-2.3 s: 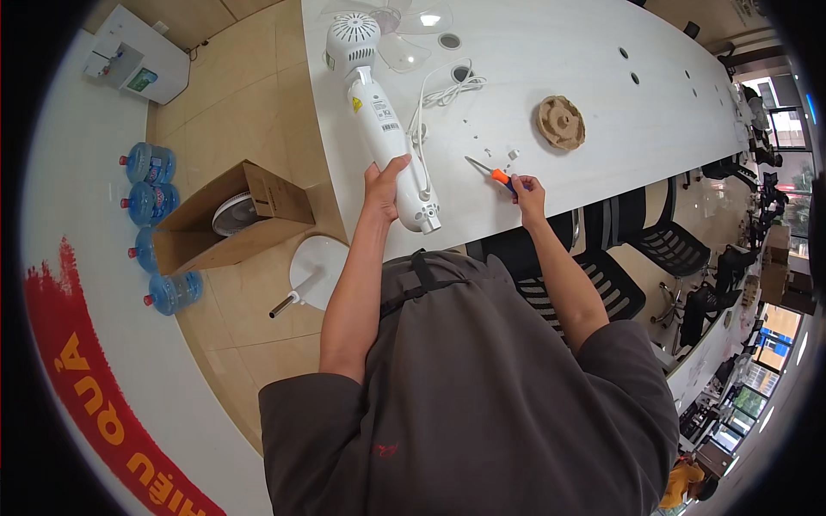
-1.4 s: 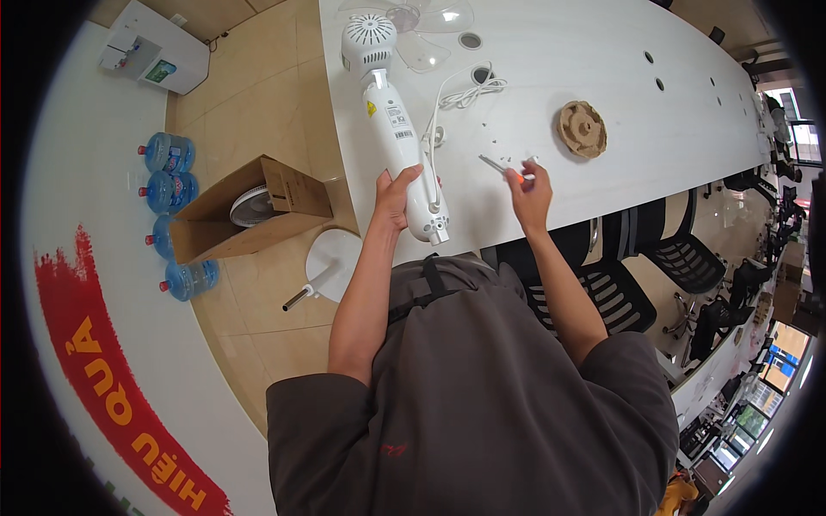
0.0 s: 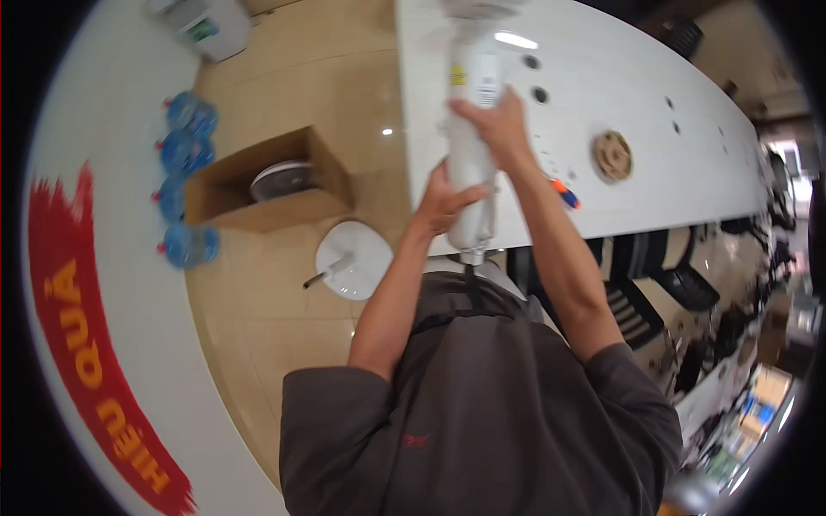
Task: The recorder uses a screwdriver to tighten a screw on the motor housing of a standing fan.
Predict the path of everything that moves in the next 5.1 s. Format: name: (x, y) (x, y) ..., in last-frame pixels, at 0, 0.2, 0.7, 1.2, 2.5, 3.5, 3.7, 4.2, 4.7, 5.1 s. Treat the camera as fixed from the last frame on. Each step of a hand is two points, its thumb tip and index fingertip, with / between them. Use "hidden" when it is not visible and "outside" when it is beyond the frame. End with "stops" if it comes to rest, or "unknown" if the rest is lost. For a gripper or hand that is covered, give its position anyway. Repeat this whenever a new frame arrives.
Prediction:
white fan motor housing with column and cord: (474, 103) (466, 104) (380, 319) (308, 379) (281, 303) (290, 287) (286, 292) (281, 299) stops
left hand: (487, 190)/(479, 159) (477, 225)/(462, 176) (414, 389)/(384, 344) (365, 425)/(346, 396) (308, 300)/(300, 286) (328, 269)/(325, 263) stops
right hand: (453, 106)/(468, 95) (439, 125)/(460, 102) (357, 360)/(366, 308) (290, 418)/(292, 383) (265, 307)/(280, 286) (268, 292)/(274, 278) (264, 295)/(267, 282) (257, 299)/(256, 289) (257, 303)/(256, 297) (261, 296)/(263, 292)

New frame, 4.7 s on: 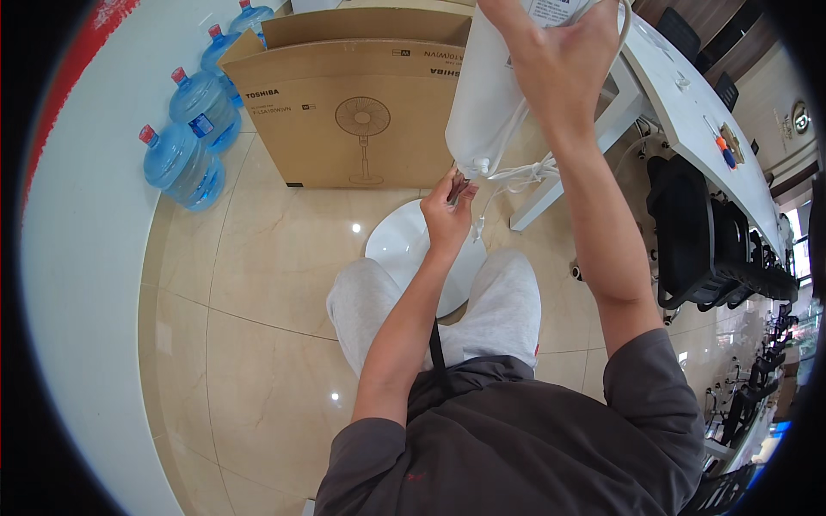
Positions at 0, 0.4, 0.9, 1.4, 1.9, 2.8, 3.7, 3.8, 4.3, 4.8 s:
white fan motor housing with column and cord: (492, 71) (489, 82) (492, 98) (494, 80) (493, 78) (495, 67) (483, 20) (479, 20) (497, 4) outside
left hand: (473, 183)/(463, 169) (475, 181)/(465, 174) (470, 177)/(442, 139) (513, 136)/(489, 106) (512, 132)/(488, 106) (506, 135)/(484, 103) (481, 125)/(464, 102) (477, 125)/(460, 99) (514, 18)/outside outside
right hand: outside outside outside outside outside outside outside outside/(495, 1) outside outside

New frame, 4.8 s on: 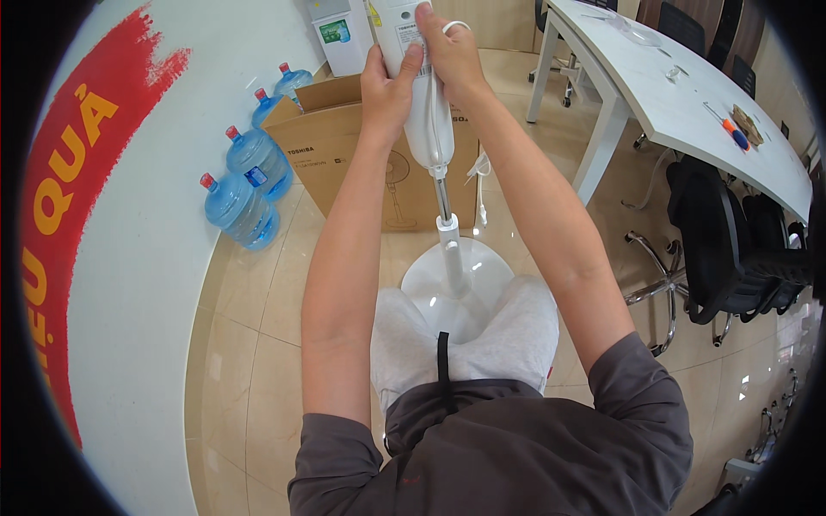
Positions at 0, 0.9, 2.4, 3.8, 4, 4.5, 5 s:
white fan motor housing with column and cord: (409, 45) (398, 39) (334, 111) (333, 130) stops
left hand: (417, 45)/(411, 43) (401, 47)/(401, 45) (371, 146)/(362, 122) (352, 116)/(313, 148) (355, 105)/(314, 143) (355, 105)/(312, 149) (350, 101)/(309, 149)
right hand: (421, 9)/(406, 32) (405, 12)/(394, 34) (478, 204)/(467, 233) (734, 170)/(734, 172) (730, 165)/(732, 167) stops

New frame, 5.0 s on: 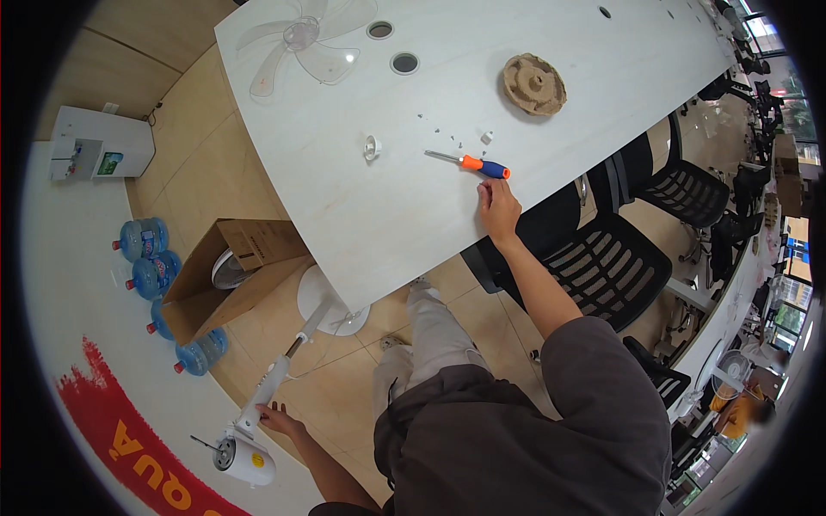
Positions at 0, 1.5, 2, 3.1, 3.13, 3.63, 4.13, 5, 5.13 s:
white fan motor housing with column and cord: (254, 404) (256, 403) (254, 404) (255, 405) (255, 406) (254, 405) (252, 406) (252, 388) (246, 390)
round brown cardboard insert: (533, 85) (531, 97) (532, 116) stops
left hand: (254, 405)/(255, 407) (248, 402)/(256, 404) (249, 403)/(256, 405) (251, 405)/(256, 406) (251, 405)/(256, 406) (254, 407)/(259, 406) (268, 396)/(255, 398) (265, 380)/(247, 373) (261, 383)/(241, 377)
right hand: (481, 188)/(486, 188) (548, 123)/(545, 124) (515, 148)/(520, 147) (471, 145)/(476, 144) (468, 145)/(473, 144) (467, 137)/(475, 134) (394, 218)/(396, 219) (279, 402)/(278, 400) (275, 401)/(274, 401)

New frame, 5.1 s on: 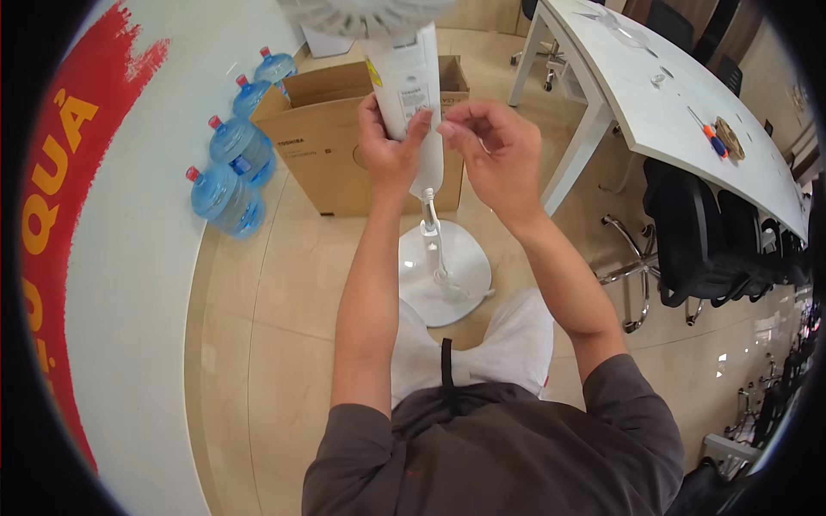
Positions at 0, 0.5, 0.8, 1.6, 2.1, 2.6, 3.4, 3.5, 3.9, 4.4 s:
white fan motor housing with column and cord: (407, 80) (401, 80) (389, 74) (412, 104) stops
small metal screw: (439, 128) (420, 82) (414, 91) (476, 191) (550, 208) (536, 229) (431, 283) (430, 280) (421, 263) (404, 266)
left hand: (431, 112)/(393, 92) (415, 98)/(393, 88) (419, 100)/(386, 88) (473, 190)/(474, 181) (555, 215)/(548, 211) (536, 231)/(532, 231) (430, 285)/(428, 283) (428, 282)/(427, 279) (418, 269)/(415, 264) (400, 272)/(394, 266)
right hand: (447, 127)/(453, 121) (431, 85)/(440, 85) (424, 89)/(436, 87) (483, 198)/(480, 192) (565, 213)/(560, 213) (707, 117)/(712, 117) (728, 132)/(720, 123) (729, 134)/(725, 126) (735, 142)/(732, 146) (727, 141)/(727, 147)

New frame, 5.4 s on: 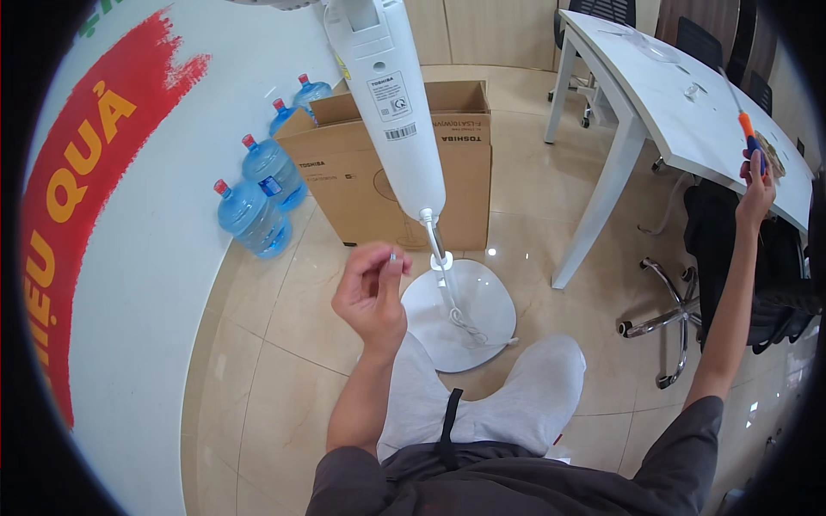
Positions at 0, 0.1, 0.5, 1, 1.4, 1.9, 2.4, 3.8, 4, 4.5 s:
orange and blue screwdriver: (746, 125) (732, 139) (585, 259) (576, 263) (569, 261) (550, 260) (529, 194) (501, 181) (501, 179) (494, 166)
small metal screw: (395, 257) (395, 231) (445, 240) (441, 240) (437, 242) (412, 214) (409, 94) (391, 87) (393, 85) (394, 78)
left hand: (396, 259)/(392, 251) (401, 235)/(395, 222) (447, 250)/(440, 211) (445, 248)/(427, 209) (441, 247)/(422, 212) (421, 228)/(394, 171) (399, 101)/(406, 85) (379, 95)/(389, 82) (381, 93)/(390, 80) (382, 82)/(393, 81)
right hand: (756, 155)/(752, 147) (740, 171)/(733, 154) (648, 284)/(636, 243) (633, 289)/(626, 244) (626, 284)/(619, 242) (604, 288)/(589, 264) (533, 276)/(574, 231) (493, 250)/(546, 204) (488, 246)/(544, 199) (483, 231)/(536, 186)

